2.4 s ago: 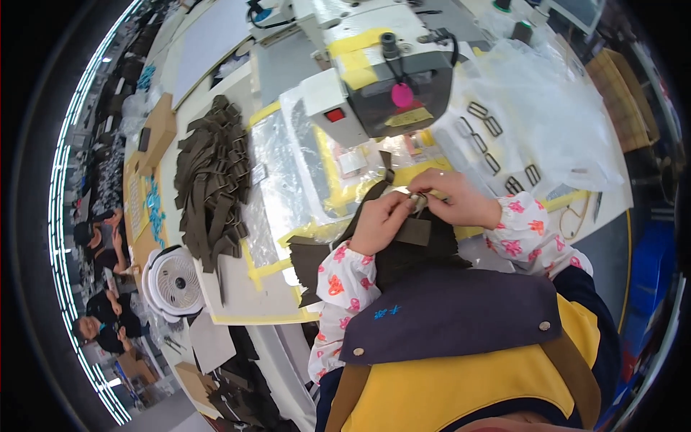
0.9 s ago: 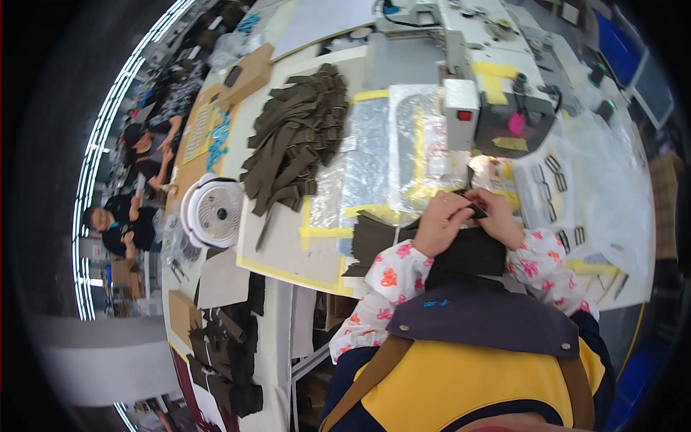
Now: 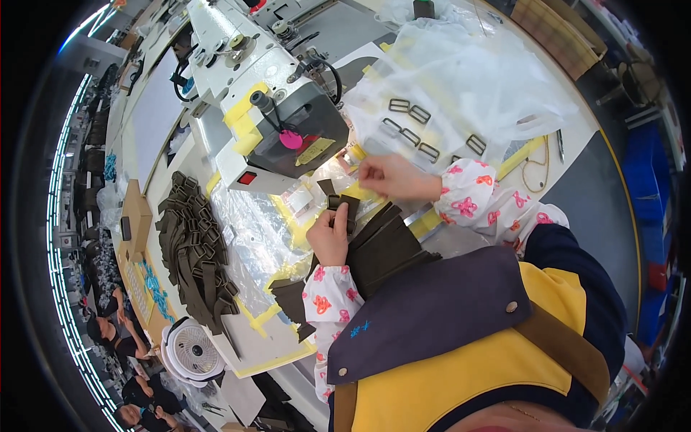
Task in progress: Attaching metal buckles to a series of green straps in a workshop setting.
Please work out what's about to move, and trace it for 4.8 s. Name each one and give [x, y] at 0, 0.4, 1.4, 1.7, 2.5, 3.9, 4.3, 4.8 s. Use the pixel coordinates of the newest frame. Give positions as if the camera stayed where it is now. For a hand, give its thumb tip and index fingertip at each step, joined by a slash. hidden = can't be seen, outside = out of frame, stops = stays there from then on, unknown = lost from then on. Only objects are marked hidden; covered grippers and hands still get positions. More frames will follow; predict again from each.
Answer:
metal slider buckle: [419, 113] [415, 107] [353, 201] [352, 217] [342, 223] [365, 214] stops
olive green strap: [334, 211] [326, 227] stops
olive green strap: hidden [372, 220] [349, 213] [356, 222] [348, 234] [348, 226] [346, 231] [344, 237]
left hand: [344, 209]/[341, 216] [374, 216]/[370, 211] [338, 210]/[342, 206] [341, 218]/[340, 206] [344, 231]/[340, 229] [346, 242]/[347, 240] [347, 187]/[338, 182] [358, 259]/[352, 251]
right hand: [367, 183]/[369, 177] [419, 114]/[417, 108] [363, 199]/[363, 197] [357, 210]/[354, 203] [351, 225]/[354, 223] [512, 175]/[510, 181] [547, 204]/[544, 208] [389, 189]/[387, 178]

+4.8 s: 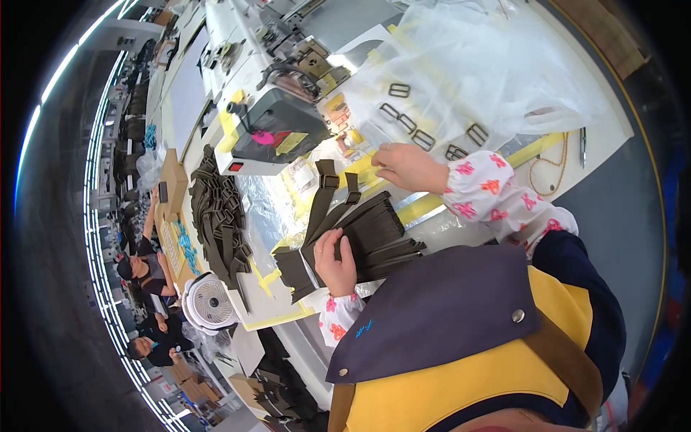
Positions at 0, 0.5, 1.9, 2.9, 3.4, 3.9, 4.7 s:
metal slider buckle: [329, 181] [329, 181] [329, 181] [329, 181] [329, 181] [284, 193] [290, 195]
metal slider buckle: [406, 123] [406, 123] [406, 123] [406, 123] [406, 123] [404, 120] [365, 147]
olive green strap: [318, 208] [318, 208] [318, 208] [318, 208] [322, 197] [297, 211] [296, 213]
olive green strap: [336, 215] [336, 215] [336, 215] [336, 215] [341, 209] [308, 226] hidden
left hand: [344, 239]/[340, 231] [342, 274]/[338, 269] [462, 192]/[467, 185] [411, 230]/[412, 223] [332, 215]/[321, 201] [297, 207]/[280, 197] [341, 193]/[340, 188]
right hand: [379, 176]/[379, 164] [361, 155]/[371, 148] [520, 127]/[520, 126] [611, 120]/[605, 117] [420, 115]/[421, 109] [413, 121]/[410, 109] [389, 136]/[388, 134]

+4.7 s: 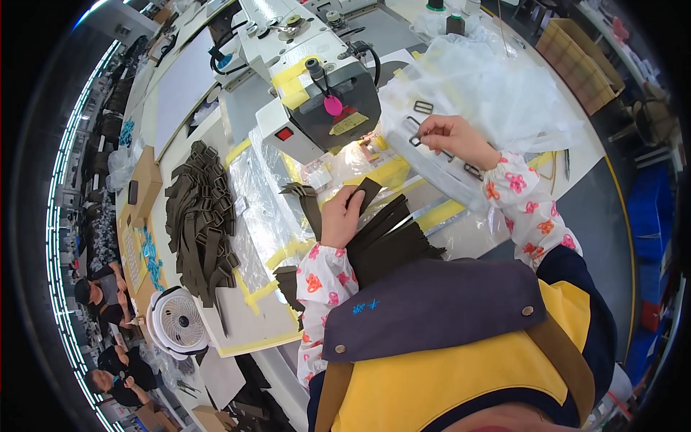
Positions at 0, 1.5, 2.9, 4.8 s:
metal slider buckle: [417, 140] [358, 184] [345, 211] [334, 188]
metal slider buckle: [412, 124] [412, 124] [412, 124] [401, 158]
olive green strap: [363, 198] [370, 206] [352, 227] [329, 206]
left hand: [363, 195]/[360, 190] [363, 185]/[369, 190] [345, 215]/[340, 213] [388, 214]/[386, 213]
right hand: [424, 140]/[423, 138] [374, 175]/[374, 173] [358, 205]/[361, 204] [404, 156]/[401, 157]

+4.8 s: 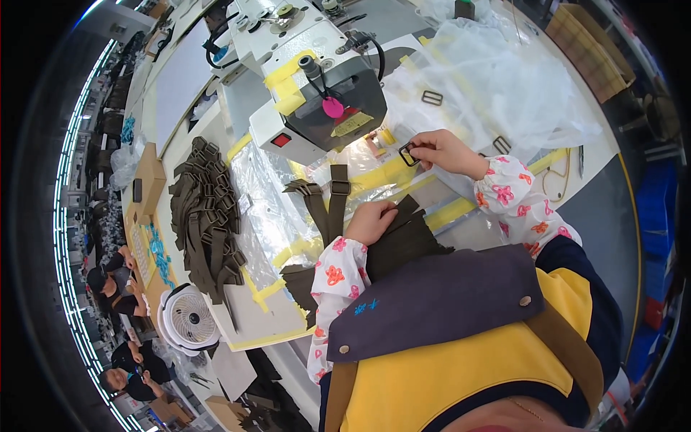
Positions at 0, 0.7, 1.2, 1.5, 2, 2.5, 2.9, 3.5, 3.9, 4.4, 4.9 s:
metal slider buckle: [409, 154] [375, 200] [355, 206] [356, 210] [345, 187] [345, 189] hidden hidden hidden hidden hidden
metal slider buckle: [457, 145] [457, 145] [457, 145] [457, 145] [455, 143] [454, 142] [458, 138] [391, 183] [378, 191] [364, 200] [380, 210]
olive green strap: [399, 212] [369, 214] [358, 222] [356, 224] [343, 198] [339, 211] stops
olive green strap: hidden hidden hidden hidden hidden [392, 222] [416, 201] [388, 203] [384, 194] [373, 215] [382, 222]
left hand: [396, 212]/[395, 209] [358, 199]/[359, 193] [354, 217]/[351, 216] [353, 215]/[348, 214] [351, 192]/[347, 189] [402, 216]/[399, 212] [410, 199]/[406, 196] [374, 190]/[371, 184] [373, 198]/[366, 193] [362, 205]/[356, 205] [374, 202]/[368, 206]
right hand: [413, 152]/[410, 153] [376, 195]/[375, 198] [362, 206]/[363, 206] [361, 216]/[363, 209] [429, 134]/[433, 130] [453, 146]/[457, 139] [457, 129]/[462, 128] [385, 173]/[384, 176] [382, 190]/[377, 185] [373, 199]/[377, 197] [382, 199]/[382, 198]

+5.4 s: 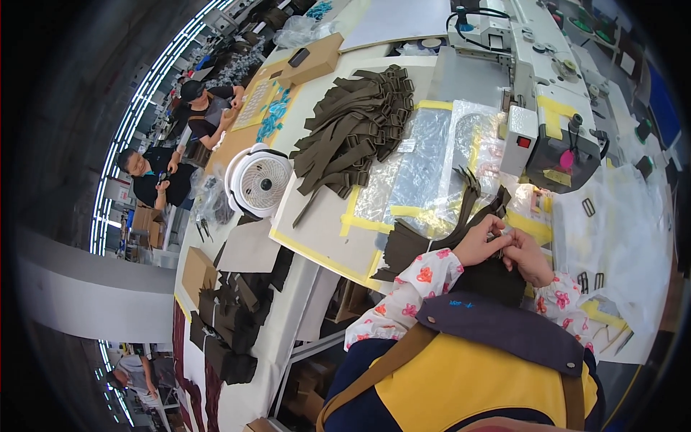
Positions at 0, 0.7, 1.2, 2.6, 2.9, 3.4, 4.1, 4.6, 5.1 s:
metal slider buckle: [505, 234] [512, 233] [493, 192] hidden hidden hidden hidden hidden hidden
metal slider buckle: [588, 207] [588, 207] [584, 207] [520, 236] [523, 236] [498, 228] [501, 229] [503, 229] [502, 210]
olive green strap: [497, 248] [503, 234] [484, 194] [484, 211] hidden hidden hidden hidden hidden
olive green strap: hidden hidden hidden [516, 244] [510, 237] [493, 247] [499, 256] [505, 229] [489, 220]
left hand: [506, 239]/[499, 234] [508, 242]/[504, 234] [488, 218]/[491, 194] [511, 235]/[511, 233] [513, 238]/[516, 224] [494, 232]/[488, 227] [507, 244]/[504, 235] [496, 225]/[493, 215] [500, 260]/[501, 255]
right hand: [504, 249]/[504, 244] [525, 232]/[530, 231] [588, 216]/[591, 215] [521, 233]/[513, 232] [511, 234]/[511, 230] [501, 231]/[504, 233] [507, 251]/[507, 246] [532, 230]/[535, 232] [577, 290]/[584, 289]

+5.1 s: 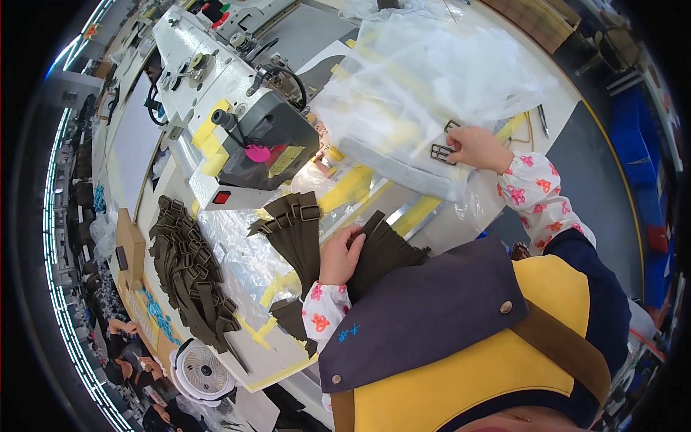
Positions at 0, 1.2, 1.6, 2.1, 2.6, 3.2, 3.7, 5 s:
metal slider buckle: [443, 153] [341, 219] [351, 229] [346, 221] [345, 249] [327, 241] [338, 247] [319, 215]
metal slider buckle: hidden [441, 151] [441, 151] [441, 151] [441, 151] [441, 151] [441, 151] [385, 187]
olive green strap: [365, 229] [369, 246] [366, 241] [342, 243] [351, 245] [339, 248] [338, 254] [316, 247]
left hand: [362, 235]/[359, 229] [352, 234]/[353, 236] [347, 230]/[343, 227] [329, 236]/[333, 241] [324, 238]/[332, 240] [327, 252]/[324, 253] [337, 249]/[335, 244] [367, 224]/[361, 220]
right hand: [452, 156]/[457, 147] [352, 218]/[340, 205] [357, 226]/[350, 218] [350, 203]/[351, 202] [344, 237]/[345, 240] [331, 238]/[337, 235] [340, 242]/[341, 237] [396, 186]/[382, 182]

